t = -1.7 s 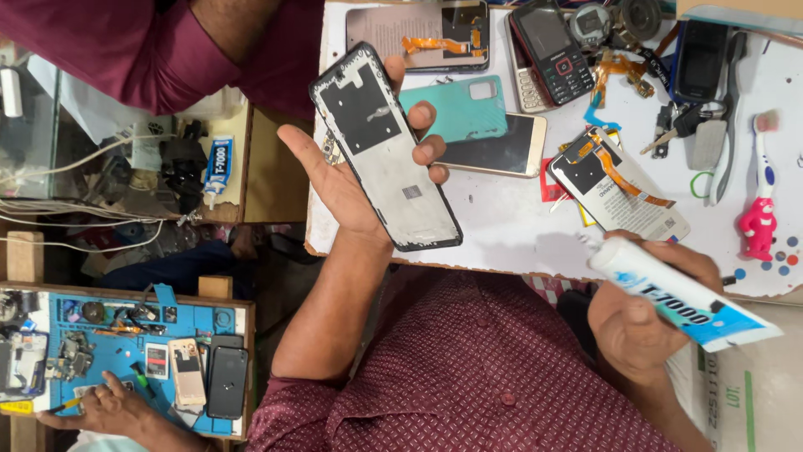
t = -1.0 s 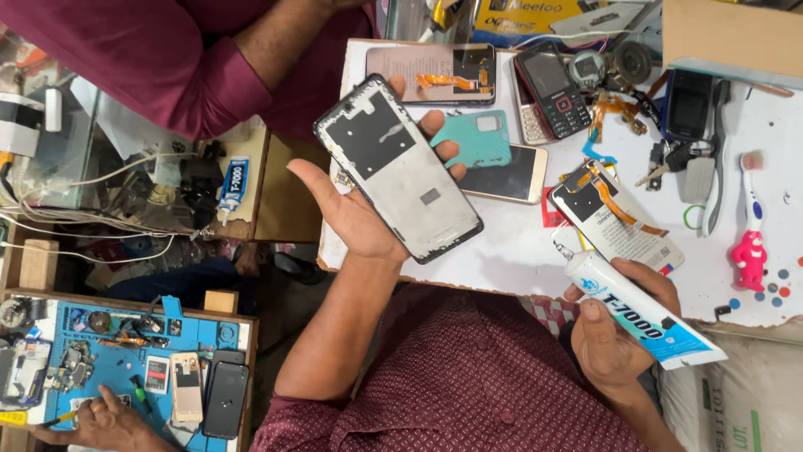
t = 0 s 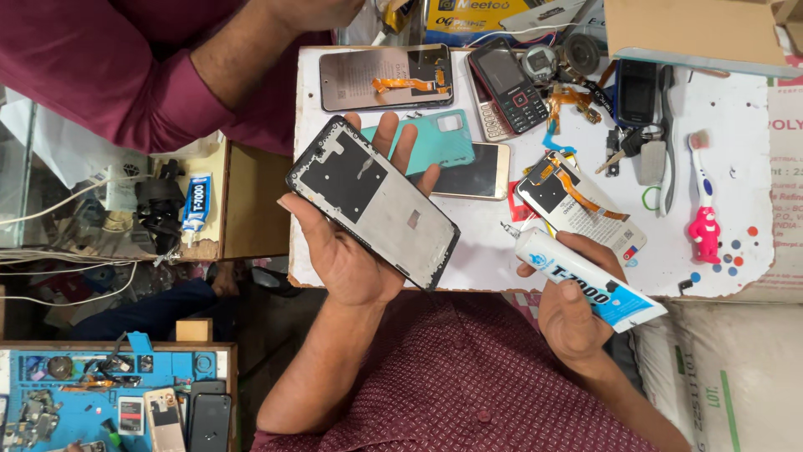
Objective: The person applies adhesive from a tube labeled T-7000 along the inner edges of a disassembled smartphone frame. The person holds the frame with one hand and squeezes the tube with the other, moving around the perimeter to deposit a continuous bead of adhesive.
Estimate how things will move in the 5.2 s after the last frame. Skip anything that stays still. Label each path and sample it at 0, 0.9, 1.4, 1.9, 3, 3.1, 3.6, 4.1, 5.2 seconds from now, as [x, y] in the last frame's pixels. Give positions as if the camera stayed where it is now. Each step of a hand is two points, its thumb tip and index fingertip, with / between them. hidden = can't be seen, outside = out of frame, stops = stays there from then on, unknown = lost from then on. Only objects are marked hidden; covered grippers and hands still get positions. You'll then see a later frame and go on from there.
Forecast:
black and silver smartphone frame: [373, 203] [415, 235] [421, 235] [419, 233] [411, 228] [409, 231] [415, 231] stops
white and blue T-7000 adhesive tube: [585, 281] [498, 208] [492, 210] [492, 214] [516, 211] [522, 208] [494, 212] [495, 217] [507, 241]
left hand: [277, 202]/[351, 117] [369, 240]/[409, 171] [378, 246]/[417, 168] [379, 244]/[414, 165] [361, 241]/[408, 158] [349, 234]/[406, 157] [359, 236]/[412, 161] [368, 239]/[411, 162] [367, 237]/[412, 158]
right hand: [568, 284]/[570, 236] [481, 205]/[472, 166] [474, 210]/[466, 168] [474, 210]/[467, 175] [500, 214]/[488, 174] [507, 212]/[495, 173] [473, 208]/[468, 174] [475, 211]/[469, 181] [488, 231]/[482, 206]

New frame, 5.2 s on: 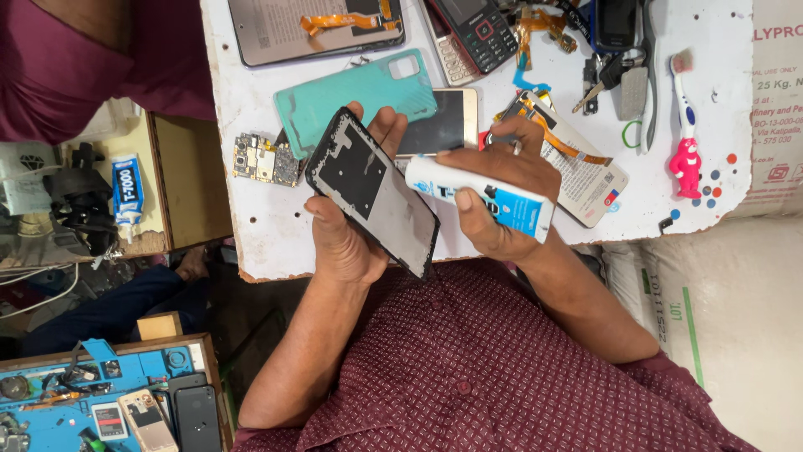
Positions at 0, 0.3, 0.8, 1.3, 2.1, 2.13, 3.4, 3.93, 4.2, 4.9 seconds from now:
black and silver smartphone frame: [373, 192] [372, 192] [343, 184] [363, 192] stops
white and blue T-7000 adhesive tube: [477, 197] [482, 206] [539, 214] [493, 208] [477, 207] [474, 204] [476, 211] [473, 212] [475, 215] [483, 219]
left hand: [311, 215]/[359, 108] [308, 213]/[356, 106] [249, 188]/[326, 96] [275, 189]/[332, 106] [272, 196]/[330, 112] [273, 198]/[331, 112] [281, 214]/[329, 112] [284, 214]/[333, 116] [281, 215]/[331, 113] [278, 208]/[330, 114]
right hand: [455, 189]/[446, 160] [461, 201]/[453, 170] [518, 224]/[504, 174] [465, 204]/[473, 162] [452, 202]/[453, 167] [451, 203]/[452, 166] [450, 205]/[449, 176] [444, 208]/[446, 177] [445, 209]/[447, 182] [455, 212]/[454, 185]

